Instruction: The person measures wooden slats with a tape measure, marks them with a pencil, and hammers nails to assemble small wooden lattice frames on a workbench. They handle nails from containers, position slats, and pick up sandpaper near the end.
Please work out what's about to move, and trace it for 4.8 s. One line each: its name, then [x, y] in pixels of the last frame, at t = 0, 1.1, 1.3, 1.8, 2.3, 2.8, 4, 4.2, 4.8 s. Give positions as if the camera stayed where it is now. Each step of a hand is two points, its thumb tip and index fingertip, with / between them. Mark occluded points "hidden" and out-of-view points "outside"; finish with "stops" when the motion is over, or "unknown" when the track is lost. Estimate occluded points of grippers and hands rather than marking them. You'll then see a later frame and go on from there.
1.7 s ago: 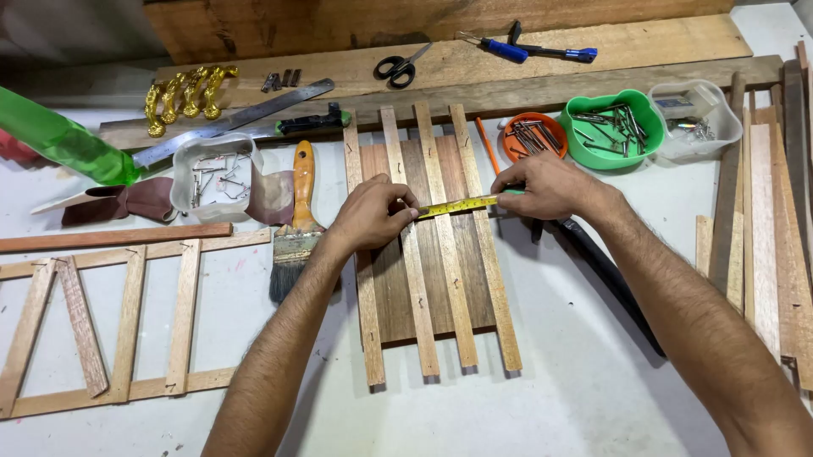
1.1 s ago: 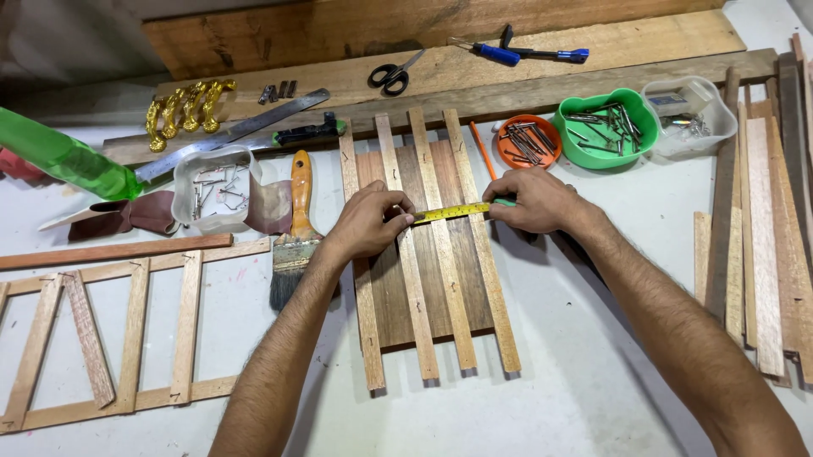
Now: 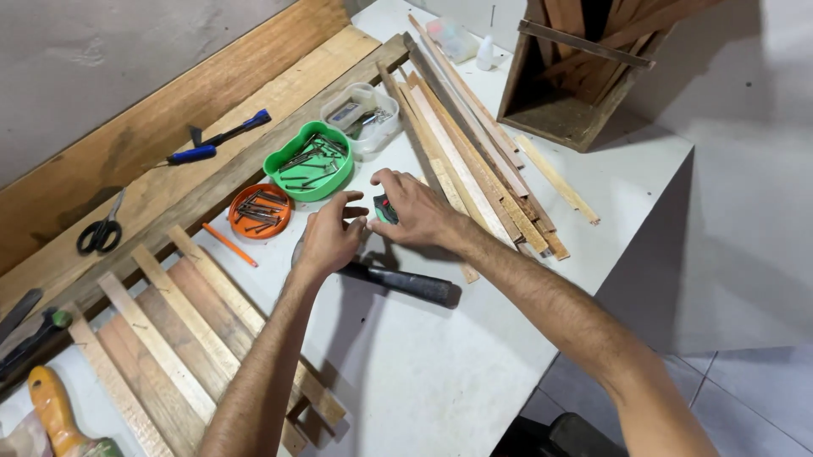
green and black tape measure: [386, 209] [416, 214] [416, 214] [416, 214] [416, 214] [416, 214] hidden hidden hidden
left hand: [362, 218]/[360, 194] [251, 343]/[220, 313] [269, 339]/[233, 301] [277, 336]/[243, 303] [275, 339]/[246, 309] [279, 343]/[249, 310] outside outside [26, 420]/[27, 417]
right hand: [371, 227]/[377, 182] [263, 304]/[264, 279] [261, 307]/[265, 283] [265, 307]/[269, 290] [262, 309]/[269, 298] [271, 309]/[276, 290] [12, 442]/[13, 421] [27, 421]/[20, 408] [29, 415]/[14, 403]

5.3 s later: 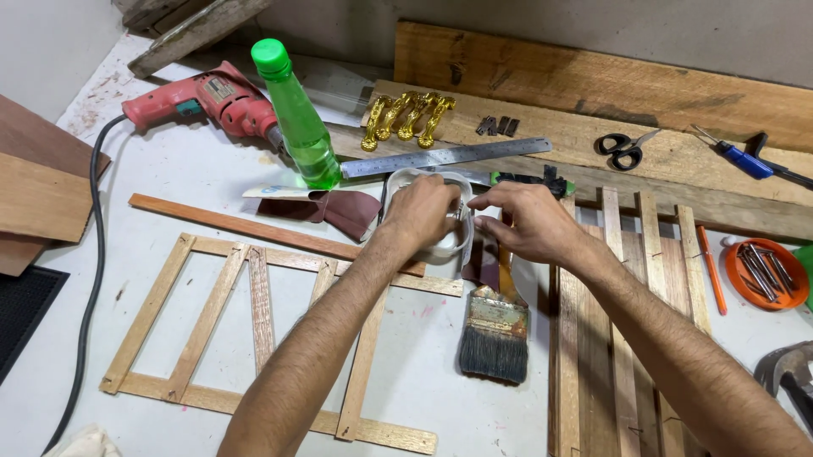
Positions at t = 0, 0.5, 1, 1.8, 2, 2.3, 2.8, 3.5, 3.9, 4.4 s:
small thin nail: hidden hidden hidden [445, 231] [450, 231] [452, 228] [456, 223] [503, 222] [589, 257] outside
left hand: [453, 224]/[454, 201] [406, 209]/[420, 204] [417, 228]/[415, 225] [436, 232]/[429, 223] [436, 230]/[424, 222] [426, 223]/[430, 208] [416, 209]/[423, 206] [449, 201]/[446, 191] [601, 240]/[609, 233] outside
right hand: [477, 224]/[470, 205] [479, 227]/[468, 214] [481, 224]/[475, 207] [455, 242]/[459, 236] [459, 236]/[464, 235] [463, 234]/[467, 230] [465, 230]/[469, 226] [509, 233]/[511, 229] [606, 272]/[595, 250] outside

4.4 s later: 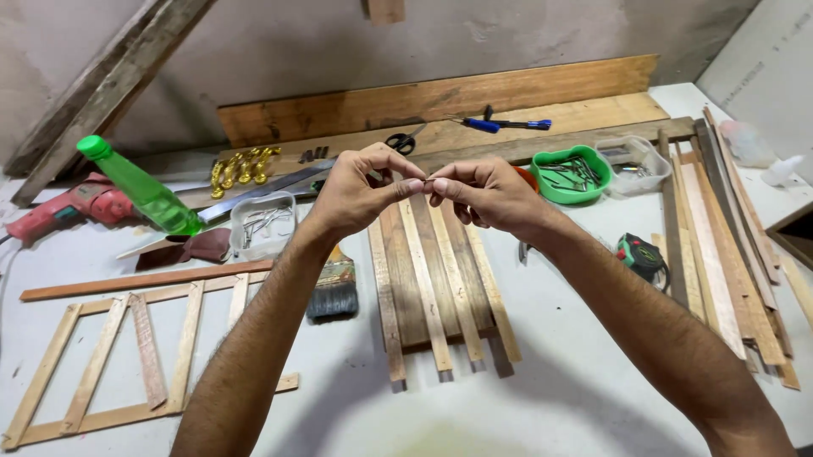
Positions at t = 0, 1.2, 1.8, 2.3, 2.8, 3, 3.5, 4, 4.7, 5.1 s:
black-handled claw hammer: [525, 251] [562, 267] [516, 261] [508, 258] [507, 257] [507, 257] [507, 258] [533, 243] [536, 249] [537, 248]
small thin nail: [427, 180] hidden [469, 242] stops
left hand: [422, 186]/[421, 178] [478, 219]/[474, 218] [465, 241]/[463, 238] [467, 240]/[463, 236] [472, 240]/[469, 236] [470, 242]/[467, 237] [469, 246]/[466, 241] stops
right hand: [438, 187]/[430, 197] [543, 263]/[552, 258] [480, 269]/[500, 255] [481, 263]/[494, 252] [480, 263]/[492, 251] [480, 262]/[492, 251] [478, 264]/[492, 254] [506, 242]/[516, 248] [513, 239]/[521, 253] [511, 237]/[523, 254]

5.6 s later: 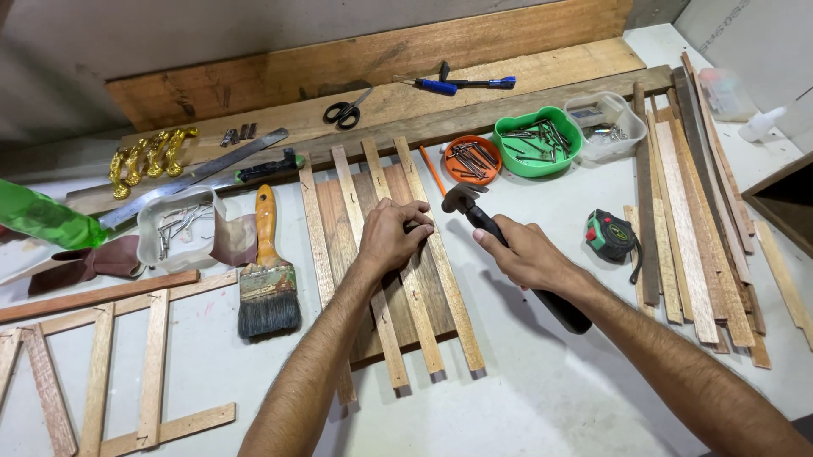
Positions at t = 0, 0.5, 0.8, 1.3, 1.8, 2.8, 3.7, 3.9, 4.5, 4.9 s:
black-handled claw hammer: [511, 250] [508, 256] [528, 246] [531, 257] stops
small sandpaper piece with printed back: [235, 239] [235, 239] [235, 239] [235, 239] [235, 239] [235, 239] [235, 239] [242, 249] [283, 225] [341, 230]
left hand: [431, 231]/[428, 227] [432, 233]/[428, 228] [433, 233]/[430, 229] [379, 251]/[374, 235] [356, 261]/[351, 238] [339, 284]/[340, 270] [219, 269]/[194, 274] [217, 257]/[199, 257] [234, 286]/[226, 284] [321, 254]/[281, 236]
right hand: [480, 234]/[495, 250] [470, 239]/[486, 254] [507, 246]/[524, 242] [433, 283]/[434, 253] [384, 265]/[389, 231] [406, 275]/[412, 257] [246, 269]/[234, 236] [238, 255]/[232, 224] [281, 180]/[267, 197] [360, 209]/[349, 194]

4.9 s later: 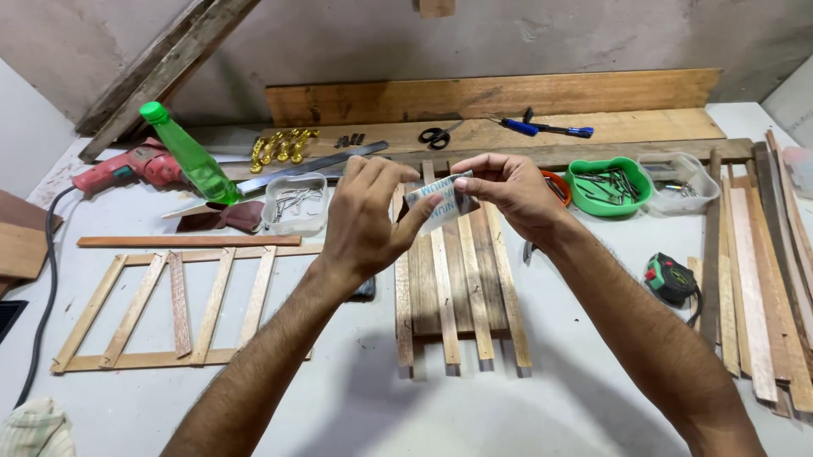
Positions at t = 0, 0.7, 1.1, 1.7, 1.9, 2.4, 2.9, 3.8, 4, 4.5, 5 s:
small sandpaper piece with printed back: [440, 202] [494, 220] [472, 255] [470, 235] [467, 259] [465, 228] [462, 220] [459, 217] [458, 212] [462, 241] [462, 236]
left hand: [437, 200]/[411, 184] [481, 229]/[477, 218] [461, 260]/[465, 255] [462, 242]/[463, 237] [460, 269]/[459, 266] [445, 246]/[465, 231] [453, 234]/[459, 224] [441, 232]/[454, 220] [447, 226]/[451, 219] [447, 285]/[455, 257] [445, 260]/[456, 245]
right hand: [462, 183]/[454, 173] [504, 217]/[500, 208] [480, 264]/[477, 256] [477, 236]/[478, 229] [482, 267]/[469, 251] [484, 240]/[475, 223] [488, 231]/[473, 222] [478, 228]/[466, 214] [481, 221]/[464, 208] [478, 253]/[473, 245] [482, 249]/[469, 233]

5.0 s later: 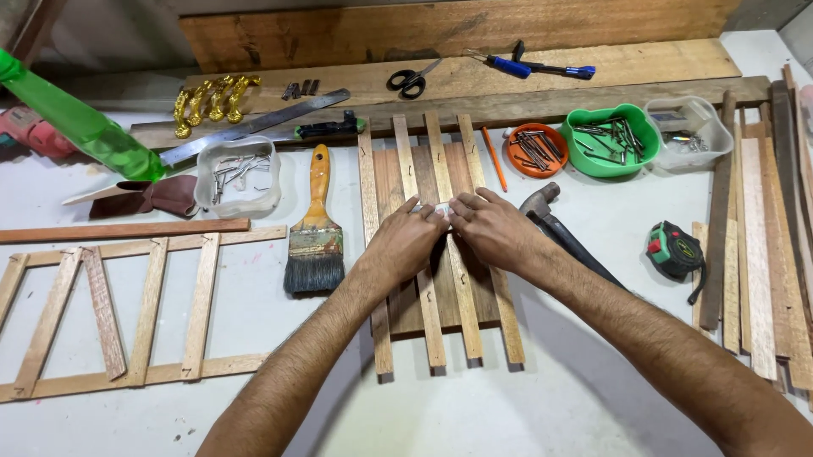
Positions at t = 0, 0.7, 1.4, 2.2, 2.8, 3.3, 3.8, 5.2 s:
small sandpaper piece with printed back: [443, 211] [441, 191] [446, 212] [446, 191] [397, 227] [291, 220] [277, 216] [290, 208]
orange-handled paintbrush: [316, 225] [316, 225] [316, 225] [316, 225] [316, 225] [316, 225] [316, 225] [466, 167]
left hand: [425, 243]/[438, 225] [427, 214]/[436, 201] [425, 251]/[438, 226] [425, 213]/[440, 204] [377, 211]/[365, 216] [284, 227]/[275, 242] [272, 228]/[264, 245] [446, 216]/[428, 199]
right hand: [468, 229]/[453, 210] [466, 208]/[449, 195] [468, 230]/[455, 213] [472, 205]/[461, 201] [416, 203]/[421, 202] [307, 195]/[310, 186] [301, 194]/[308, 188] [466, 207]/[483, 192]

